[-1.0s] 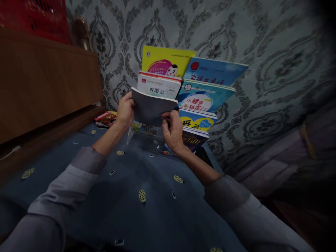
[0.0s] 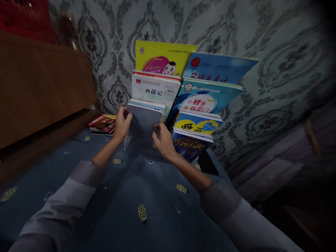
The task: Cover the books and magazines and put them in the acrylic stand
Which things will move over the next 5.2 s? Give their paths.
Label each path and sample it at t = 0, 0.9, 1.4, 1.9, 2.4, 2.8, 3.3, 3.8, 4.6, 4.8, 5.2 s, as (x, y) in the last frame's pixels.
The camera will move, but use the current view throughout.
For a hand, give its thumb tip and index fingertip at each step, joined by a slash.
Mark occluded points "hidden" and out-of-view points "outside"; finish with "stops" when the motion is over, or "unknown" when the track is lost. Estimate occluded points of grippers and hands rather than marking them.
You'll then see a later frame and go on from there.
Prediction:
red folk culture magazine: (102, 124) (102, 124) (102, 124) (102, 124) (102, 124) (102, 124) (102, 124) (106, 123) (100, 137) (96, 153) (116, 189)
left hand: (131, 114)/(130, 112) (131, 115)/(133, 114) (130, 117)/(132, 115) (131, 118)/(133, 116) (130, 120)/(131, 119) (129, 121)/(131, 121) (126, 126)/(128, 119) (111, 133)/(108, 126) (91, 152)/(96, 144) (81, 173)/(90, 162) (85, 222)/(106, 208)
right hand: (154, 132)/(152, 127) (154, 134)/(153, 124) (153, 133)/(152, 124) (152, 134)/(152, 124) (155, 137)/(153, 126) (155, 144)/(150, 133) (155, 150)/(149, 141) (161, 184)/(153, 180) (159, 185)/(152, 179) stops

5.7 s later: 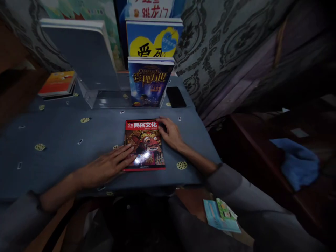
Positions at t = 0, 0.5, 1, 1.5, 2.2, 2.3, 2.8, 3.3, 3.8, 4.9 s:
left hand: (122, 167)/(138, 155) (128, 140)/(130, 128) (130, 130)/(135, 126) (142, 127)/(147, 124) (151, 124)/(159, 122) (151, 124)/(159, 122) (152, 125)/(158, 123) (152, 125)/(158, 123) (128, 122)/(131, 121) (150, 123)/(160, 121)
right hand: (159, 127)/(154, 121) (157, 131)/(153, 125) (157, 131)/(153, 125) (162, 130)/(155, 121) (164, 128)/(159, 115) (164, 128)/(160, 114) (164, 128)/(157, 114) (164, 127)/(156, 116) (155, 130)/(152, 122) (156, 130)/(155, 118)

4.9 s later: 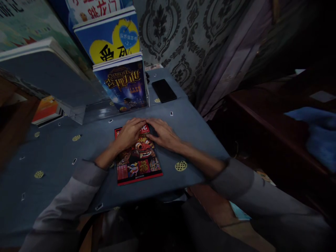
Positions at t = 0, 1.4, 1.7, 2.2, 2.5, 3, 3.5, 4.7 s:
red folk culture magazine: (137, 152) (136, 151) (136, 150) (135, 151) (135, 153) (133, 157) stops
left hand: (139, 128)/(149, 122) (141, 136)/(152, 131) (142, 141)/(153, 136) (144, 155)/(156, 149) (147, 167)/(158, 161) (148, 184)/(161, 175) (147, 191)/(157, 177) (113, 202)/(126, 187)
right hand: (146, 134)/(142, 121) (150, 146)/(143, 135) (151, 152)/(145, 140) (156, 166)/(148, 153) (160, 181)/(150, 167) (165, 196)/(153, 181) (161, 191)/(148, 181) (115, 161)/(109, 150)

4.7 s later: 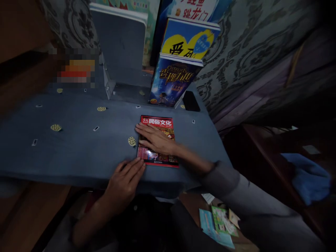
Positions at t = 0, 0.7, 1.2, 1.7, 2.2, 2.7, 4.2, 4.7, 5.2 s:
red folk culture magazine: (158, 141) (158, 140) (157, 140) (163, 134) stops
left hand: (133, 175)/(147, 166) (140, 158)/(147, 148) (143, 124)/(142, 116) (149, 116)/(150, 112) (138, 139)/(155, 132) (140, 142)/(156, 134) (151, 121)/(155, 116) (160, 122)/(166, 117) (165, 121)/(174, 117)
right hand: (138, 141)/(132, 130) (160, 132)/(162, 121) (161, 146)/(162, 131) (174, 131)/(174, 120) (177, 138)/(168, 134) (181, 138)/(169, 133) (165, 130)/(164, 120) (168, 129)/(164, 120) (171, 126)/(165, 122)

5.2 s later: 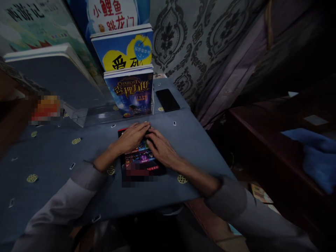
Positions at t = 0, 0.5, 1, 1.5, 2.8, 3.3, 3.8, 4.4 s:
red folk culture magazine: (140, 150) (139, 150) (139, 149) (140, 152) (148, 138) (146, 139) (146, 139) (146, 142)
left hand: (142, 134)/(151, 127) (145, 132)/(152, 126) (145, 132)/(152, 127) (146, 136)/(154, 130) (152, 123)/(158, 117) (153, 129)/(161, 124) (155, 138)/(164, 133) (159, 152)/(169, 148)
right hand: (147, 141)/(141, 137) (151, 152)/(146, 143) (150, 141)/(143, 131) (151, 147)/(145, 136) (160, 159)/(156, 135) (159, 159)/(154, 139) (159, 158)/(157, 143) (160, 156)/(165, 150)

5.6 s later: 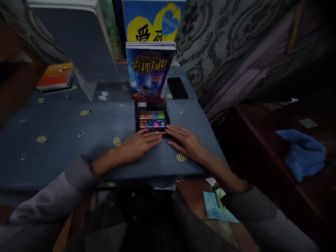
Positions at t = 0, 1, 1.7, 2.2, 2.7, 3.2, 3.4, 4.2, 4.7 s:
red folk culture magazine: (153, 120) (152, 120) (152, 120) (153, 119) (152, 128) (151, 168) (154, 167) (158, 120) (157, 119)
left hand: (145, 145)/(163, 142) (131, 149)/(141, 144) (131, 147)/(142, 144) (133, 144)/(144, 138) (142, 158)/(143, 135) (122, 188)/(139, 180) (120, 178)/(137, 171) (141, 110)/(139, 110) (143, 110)/(143, 108)
right hand: (168, 141)/(163, 130) (137, 144)/(131, 134) (138, 128)/(133, 119) (157, 142)/(150, 131) (156, 147)/(160, 126) (176, 180)/(162, 169) (179, 167)/(168, 161) (170, 115)/(171, 121) (166, 114)/(163, 109)

